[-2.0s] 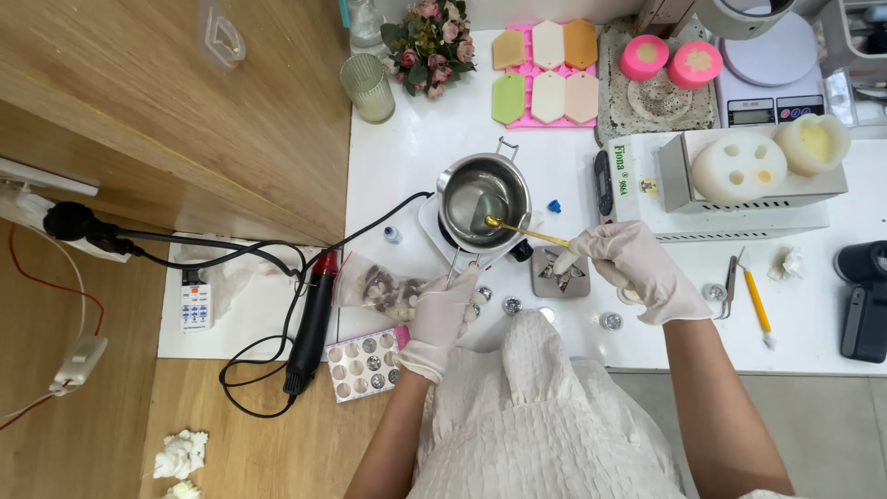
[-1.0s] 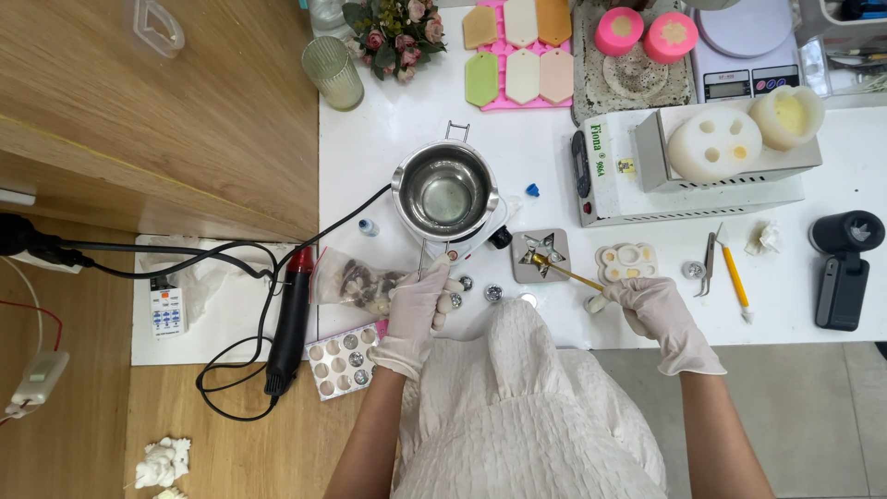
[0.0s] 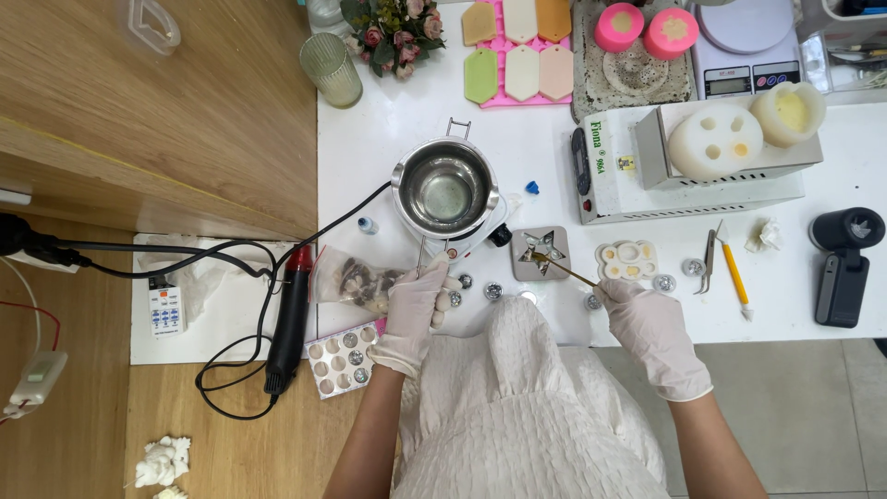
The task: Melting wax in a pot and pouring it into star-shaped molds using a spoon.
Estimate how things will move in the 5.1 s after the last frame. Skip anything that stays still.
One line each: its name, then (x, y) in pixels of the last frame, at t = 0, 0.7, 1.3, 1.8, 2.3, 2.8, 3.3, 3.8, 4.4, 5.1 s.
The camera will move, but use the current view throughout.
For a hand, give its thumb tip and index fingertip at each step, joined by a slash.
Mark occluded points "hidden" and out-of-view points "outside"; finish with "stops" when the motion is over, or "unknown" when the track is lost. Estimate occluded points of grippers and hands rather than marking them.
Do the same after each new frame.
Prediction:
long gold spoon: (572, 273) (517, 203) (500, 208) (519, 216) (571, 269) (577, 272) (575, 274) (574, 272) (511, 190) (503, 215)
right hand: (600, 297)/(598, 291) (546, 222)/(550, 219) (555, 208)/(541, 205) (563, 221)/(563, 240) (614, 281)/(610, 287) (618, 285)/(612, 289) (609, 298)/(607, 293) (608, 303)/(606, 295) (537, 194)/(540, 192) (544, 222)/(537, 242)

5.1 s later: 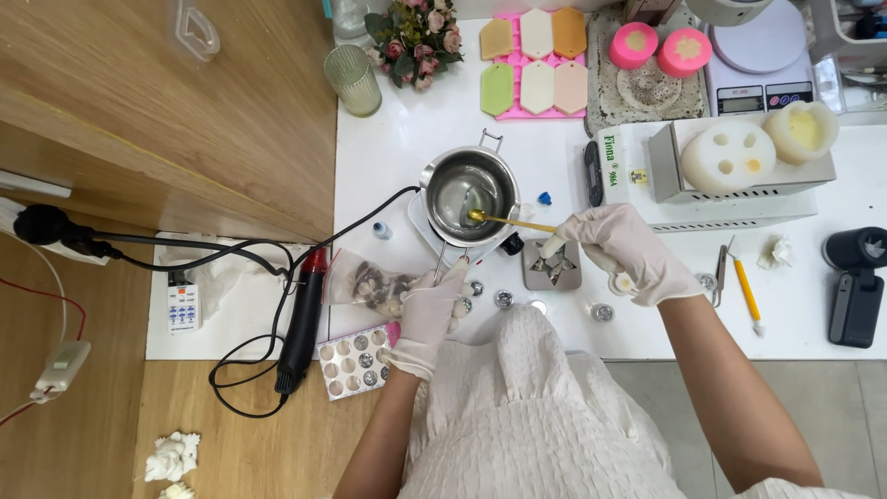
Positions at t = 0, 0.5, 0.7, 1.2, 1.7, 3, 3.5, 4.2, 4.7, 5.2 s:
long gold spoon: (520, 223) (583, 274) (590, 281) (590, 285) (588, 285) (511, 216) (564, 249) (594, 283) (591, 280) (571, 234)
right hand: (561, 231)/(553, 251) (629, 287)/(625, 303) (632, 297)/(626, 302) (629, 305)/(629, 301) (616, 311)/(618, 307) (553, 208)/(550, 210) (611, 259)/(607, 272) (635, 299)/(634, 299) (626, 303)/(629, 299) (615, 262)/(613, 253)

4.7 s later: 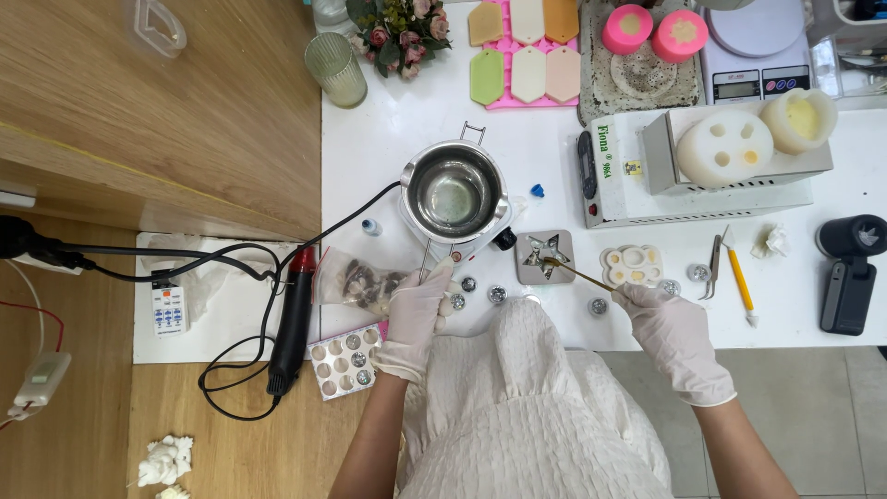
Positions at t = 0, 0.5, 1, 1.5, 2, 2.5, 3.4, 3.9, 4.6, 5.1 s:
long gold spoon: (583, 276) (562, 231) (511, 201) (507, 210) (585, 265) (588, 279) (583, 261) (511, 187) (518, 221) (581, 266)
right hand: (619, 298)/(622, 294) (607, 259)/(605, 250) (541, 198)/(548, 201) (548, 218)/(542, 236) (633, 278)/(630, 285) (627, 295)/(629, 295) (623, 288)/(628, 280) (543, 193)/(543, 192) (564, 226)/(564, 242) (624, 282)/(622, 284)

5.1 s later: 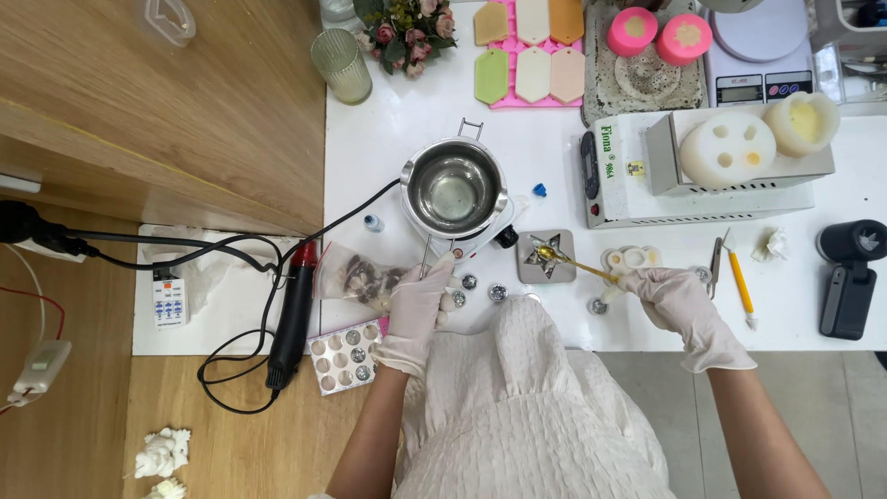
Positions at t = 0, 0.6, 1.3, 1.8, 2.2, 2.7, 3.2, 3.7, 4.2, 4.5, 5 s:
long gold spoon: (582, 266) (580, 277) (586, 276) (514, 192) (504, 214) (548, 231) (583, 275) (581, 278) (580, 278) (580, 277) (547, 196)
right hand: (625, 283)/(623, 285) (619, 297)/(621, 292) (622, 304)/(620, 297) (547, 207)/(550, 207) (545, 209)/(542, 221) (594, 243)/(586, 260) (624, 288)/(623, 292) (619, 296)/(621, 294) (611, 302)/(616, 297) (613, 307)/(611, 300) (590, 220)/(590, 209)

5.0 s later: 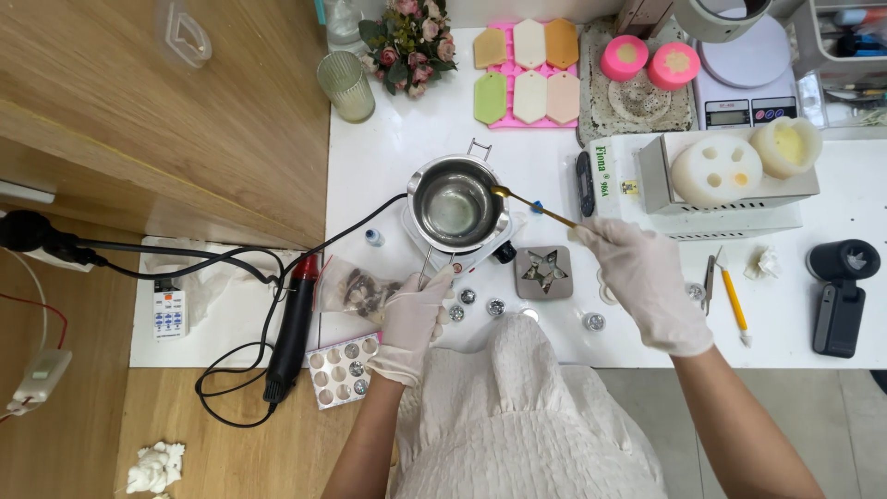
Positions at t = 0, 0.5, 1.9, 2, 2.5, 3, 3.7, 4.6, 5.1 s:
long gold spoon: (541, 209) (513, 200) (576, 290) (576, 293) (575, 294) (573, 293) (532, 217) (505, 230) (547, 232)
left hand: (448, 274)/(444, 294) (455, 269)/(445, 282) (442, 270)/(439, 290) (440, 273)/(437, 289) (441, 277)/(437, 289) (441, 275)/(436, 291) (443, 280)/(438, 288) (446, 305)/(458, 272) (442, 278)/(437, 289)
right hand: (582, 233)/(582, 222) (553, 197)/(546, 204) (617, 303)/(615, 308) (614, 306)/(614, 313) (613, 312)/(614, 310) (609, 314)/(604, 316) (571, 237)/(570, 225) (544, 231)/(546, 242) (600, 239)/(598, 251)

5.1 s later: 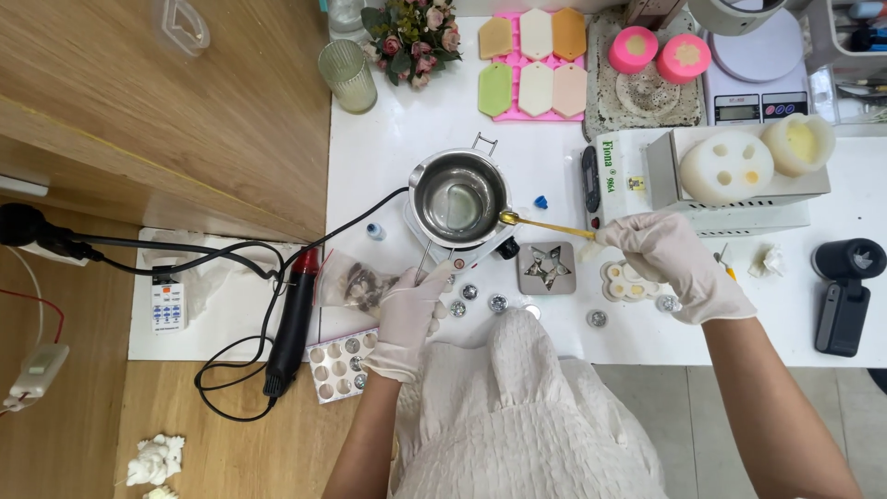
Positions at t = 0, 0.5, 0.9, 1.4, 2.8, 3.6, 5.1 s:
long gold spoon: (553, 227) (592, 276) (583, 287) (581, 286) (523, 201) (531, 222) (578, 292)
right hand: (607, 235)/(604, 247) (636, 287)/(636, 298) (623, 306)/(626, 305) (619, 305)/(622, 302) (557, 212)/(562, 211) (570, 232)/(561, 250) (612, 314)/(615, 310)

